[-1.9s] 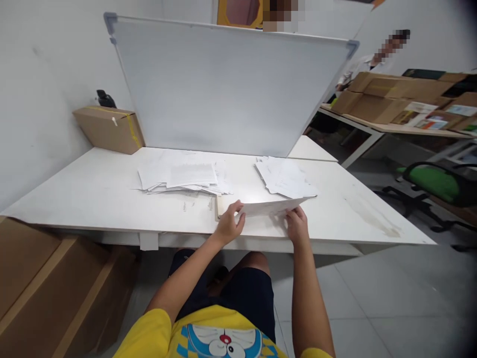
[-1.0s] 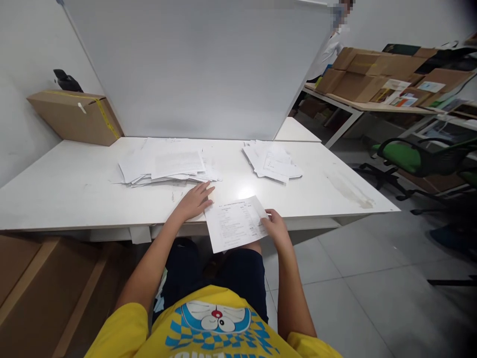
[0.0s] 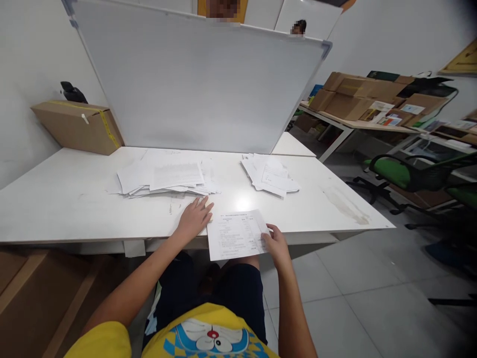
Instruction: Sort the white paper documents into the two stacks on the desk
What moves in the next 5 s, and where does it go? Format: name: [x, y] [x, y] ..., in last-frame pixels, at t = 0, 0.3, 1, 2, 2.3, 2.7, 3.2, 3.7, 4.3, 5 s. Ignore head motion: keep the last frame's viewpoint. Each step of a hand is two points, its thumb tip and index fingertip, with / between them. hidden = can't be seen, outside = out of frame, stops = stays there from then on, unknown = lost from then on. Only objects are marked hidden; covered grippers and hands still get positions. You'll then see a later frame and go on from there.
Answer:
white printed paper document: [238, 235] [238, 236] [275, 176] [273, 174] stops
white BCA receipt papers: hidden hidden hidden hidden hidden hidden [196, 185] [203, 185] [204, 182] [221, 190]
left hand: [211, 214]/[214, 205] [211, 213]/[213, 203] [210, 213]/[213, 204] [209, 211]/[213, 204] [211, 213]/[214, 205] [176, 195]/[175, 182] [188, 194]/[197, 188] [189, 191]/[181, 176] [194, 196]/[199, 186] [196, 198]/[193, 184]
right hand: [264, 235]/[262, 227] [263, 236]/[263, 228] [285, 189]/[293, 187] [277, 189]/[281, 185] [277, 192]/[276, 190] [278, 194]/[276, 191] [237, 186]/[236, 188] [220, 184]/[222, 182] [205, 198]/[206, 183] [207, 202]/[209, 186]

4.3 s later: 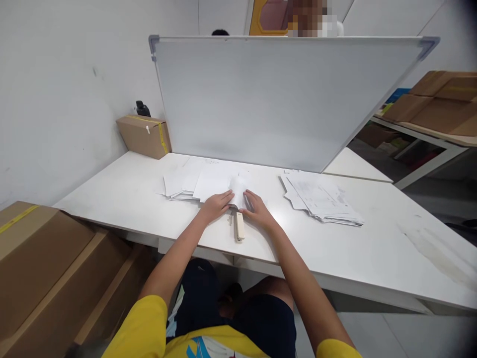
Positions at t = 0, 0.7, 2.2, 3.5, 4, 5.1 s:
white BCA receipt papers: [240, 192] [257, 204] [264, 191] [315, 221] [315, 228] [293, 221]
left hand: [228, 205]/[234, 195] [230, 207]/[228, 192] [219, 196]/[228, 192] [289, 218]/[275, 189] [285, 222]/[274, 199] [259, 203]/[245, 187]
right hand: [239, 209]/[242, 194] [241, 213]/[244, 197] [254, 204]/[258, 192] [358, 257]/[361, 252] [340, 245]/[339, 241] [374, 252]/[356, 226]

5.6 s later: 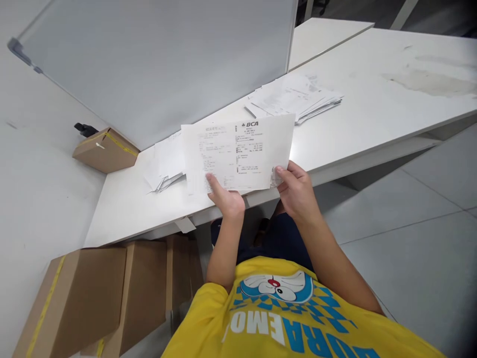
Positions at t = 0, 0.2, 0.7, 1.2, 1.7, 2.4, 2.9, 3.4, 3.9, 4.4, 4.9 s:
white BCA receipt papers: [238, 154] [244, 152] [251, 146] [267, 146] [268, 147] [261, 195] [263, 194] [262, 192] [283, 162] [284, 103] [279, 104]
cream stapler: [218, 177] [218, 177] [218, 177] [218, 177] [218, 177] hidden hidden hidden [225, 184] stops
left hand: [206, 175]/[204, 159] [203, 181]/[203, 164] [213, 175]/[214, 174] [242, 160]/[217, 144] [243, 158]/[224, 143] [227, 175]/[228, 166] [228, 175]/[229, 166] [230, 176]/[233, 168] [227, 177]/[231, 166] [227, 178]/[232, 171] [218, 176]/[216, 165]
right hand: [276, 166]/[270, 161] [284, 162]/[282, 157] [294, 152]/[293, 148] [301, 144]/[308, 142] [297, 143]/[300, 141] [293, 183]/[293, 181] [298, 182]/[296, 178] [296, 181]/[295, 177] [321, 155]/[326, 153] [299, 116]/[305, 106] [269, 126]/[276, 116]

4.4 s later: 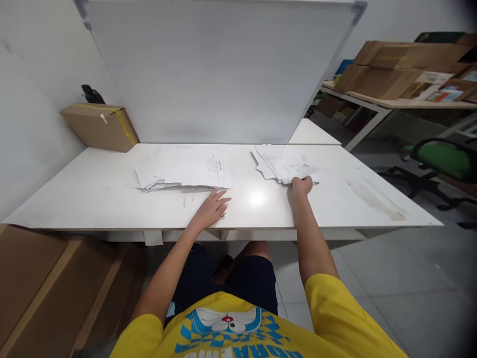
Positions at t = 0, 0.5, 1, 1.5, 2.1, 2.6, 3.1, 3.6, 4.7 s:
white papers with blank back: [204, 167] [204, 167] [200, 172] [239, 169] [229, 172] [217, 167] [278, 199] [276, 209] [260, 240]
left hand: [227, 204]/[231, 200] [220, 199]/[221, 188] [186, 188]/[179, 182] [204, 187]/[206, 178] [218, 187]/[226, 182] [216, 182]/[226, 177] [258, 200]/[240, 177] [249, 203]/[244, 196] [224, 200]/[223, 189]
right hand: [294, 179]/[300, 174] [271, 176]/[278, 170] [222, 187]/[226, 181] [247, 176]/[250, 173] [232, 176]/[231, 173] [238, 176]/[231, 172] [293, 204]/[294, 202] [296, 205]/[307, 195] [287, 235]/[285, 232]

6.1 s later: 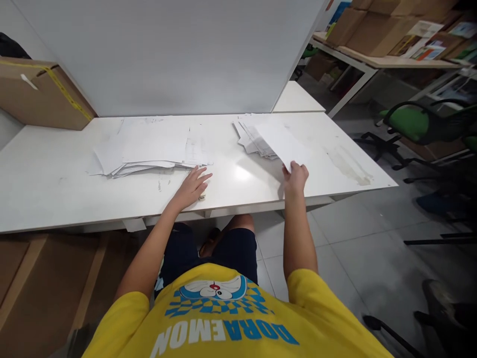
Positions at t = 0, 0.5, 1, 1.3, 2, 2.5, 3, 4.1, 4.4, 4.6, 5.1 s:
white papers with blank back: [282, 142] [274, 136] stops
white invoice papers with table: hidden hidden [147, 148] [158, 151] [162, 150] [169, 149] [165, 133] [261, 171] [262, 178] stops
left hand: [208, 183]/[212, 176] [207, 184]/[212, 180] [172, 170]/[175, 158] [175, 170]/[180, 168] [166, 162]/[168, 156] [172, 169]/[168, 154] [147, 169]/[158, 162] [230, 174]/[226, 166] [230, 176]/[227, 172] [230, 179]/[227, 176] [229, 178]/[226, 178]
right hand: [291, 160]/[294, 163] [264, 158]/[281, 156] [250, 196]/[253, 183] [250, 197]/[254, 185] [185, 148]/[184, 145] [174, 156]/[171, 154] [205, 162]/[201, 145] [274, 184]/[283, 178] [283, 187]/[291, 183] [285, 192]/[291, 191] [295, 189]/[298, 191]

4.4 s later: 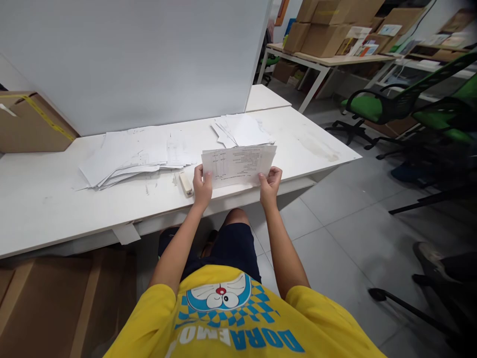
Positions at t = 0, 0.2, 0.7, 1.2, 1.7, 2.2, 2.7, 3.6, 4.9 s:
white invoice papers with table: [238, 166] [239, 167] [239, 165] [237, 169] [229, 164] [225, 168] [231, 165] [235, 182] [218, 198]
left hand: [209, 169]/[207, 167] [210, 171]/[208, 171] [209, 171]/[208, 173] [208, 172]/[208, 174] [205, 175]/[207, 173] [203, 173]/[205, 175] [210, 170]/[205, 168] [208, 182]/[204, 175] [193, 184]/[197, 177]
right hand: [260, 173]/[267, 169] [263, 177]/[269, 176] [270, 172]/[273, 174] [263, 175]/[266, 177] [251, 171]/[253, 164] [248, 167]/[247, 164] [255, 172]/[254, 168] [260, 188]/[256, 182] [243, 197]/[239, 191]

